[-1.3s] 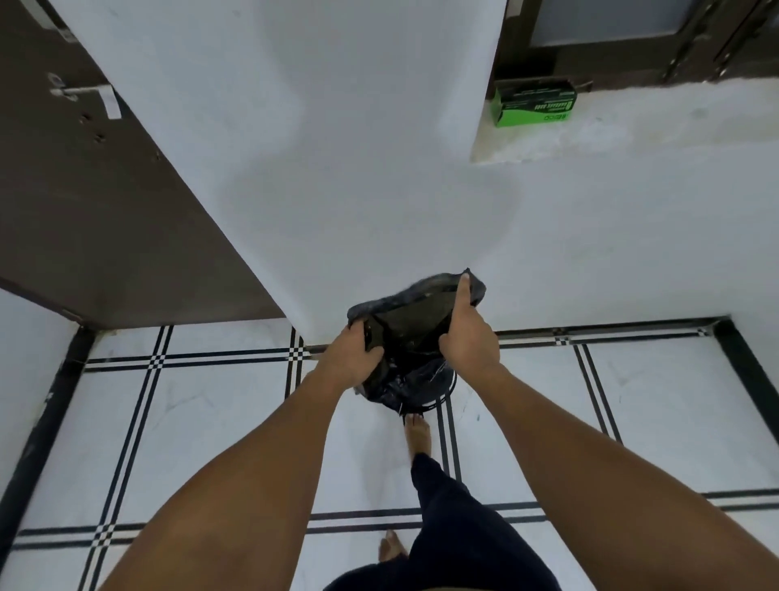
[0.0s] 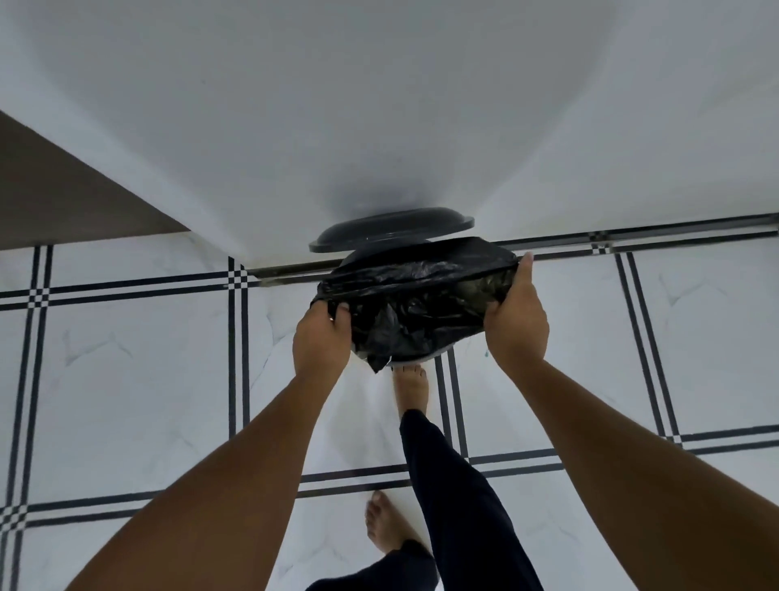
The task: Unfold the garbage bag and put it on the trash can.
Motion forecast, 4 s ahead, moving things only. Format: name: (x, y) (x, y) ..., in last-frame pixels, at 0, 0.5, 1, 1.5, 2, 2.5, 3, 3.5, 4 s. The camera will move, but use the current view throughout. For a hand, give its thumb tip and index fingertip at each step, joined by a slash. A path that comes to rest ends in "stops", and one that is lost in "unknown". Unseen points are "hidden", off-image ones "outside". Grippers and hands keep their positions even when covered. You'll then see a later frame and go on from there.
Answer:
black garbage bag: (414, 300) (406, 334) (396, 343) (399, 315) (395, 305) (396, 299) (402, 296) stops
left hand: (339, 303)/(335, 313) (348, 365)/(338, 344) (331, 370)/(326, 361) (333, 302)/(335, 298) (342, 258)/(349, 261) (333, 264)/(332, 270) (405, 319)/(389, 295) (399, 343)/(377, 301) (381, 326)/(381, 307)
right hand: (507, 305)/(538, 251) (480, 340)/(500, 316) (481, 340)/(479, 341) (473, 281)/(476, 283) (427, 249)/(433, 247) (438, 244)/(448, 238) (409, 310)/(414, 274) (423, 311)/(423, 269) (407, 317)/(397, 306)

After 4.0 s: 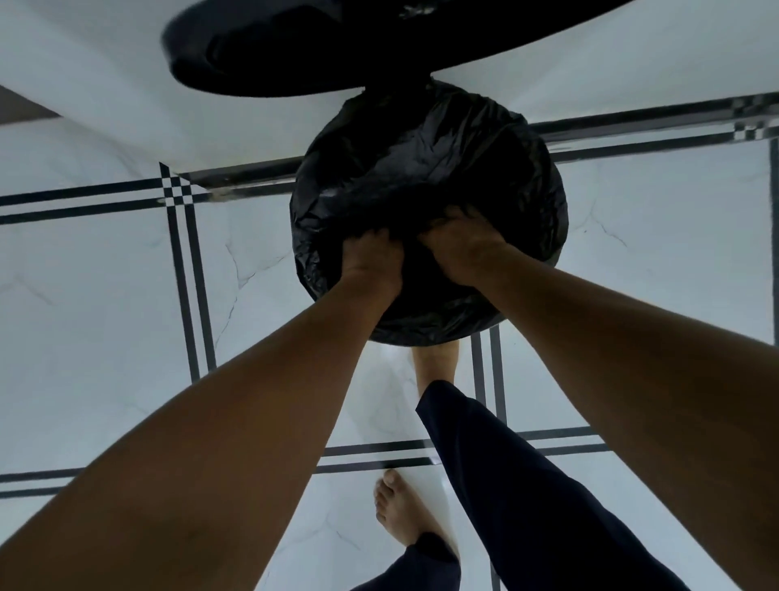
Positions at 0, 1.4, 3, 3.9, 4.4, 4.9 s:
left hand: (392, 266)/(392, 234) (291, 141)/(304, 159) (323, 302)/(344, 280) (315, 173)/(315, 173) (328, 141)/(335, 157) (331, 204)/(306, 188)
right hand: (436, 251)/(418, 232) (514, 105)/(512, 98) (520, 263)/(525, 276) (534, 125)/(521, 145) (479, 98)/(490, 106) (496, 168)/(529, 124)

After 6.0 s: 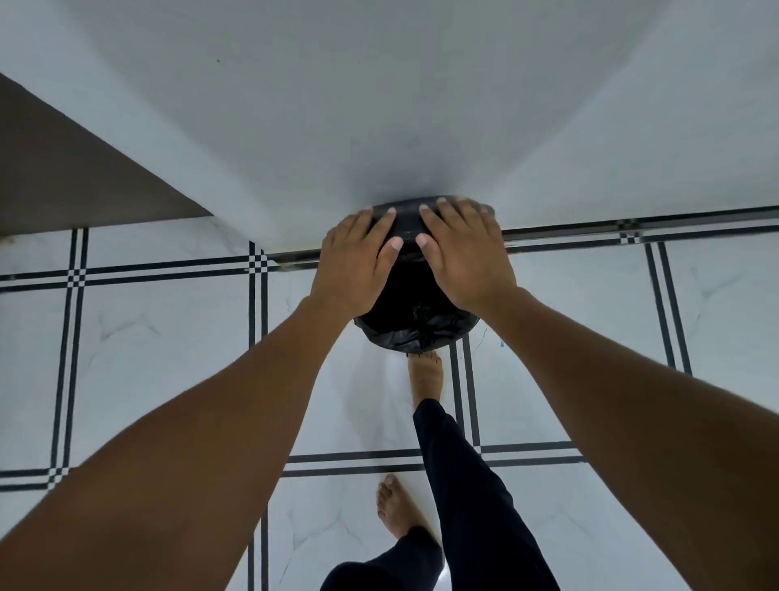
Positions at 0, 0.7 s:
dark gray trash can lid: (411, 222) (414, 280)
left hand: (393, 237)/(384, 215) (398, 314)/(387, 286)
right hand: (426, 234)/(431, 208) (425, 320)/(430, 292)

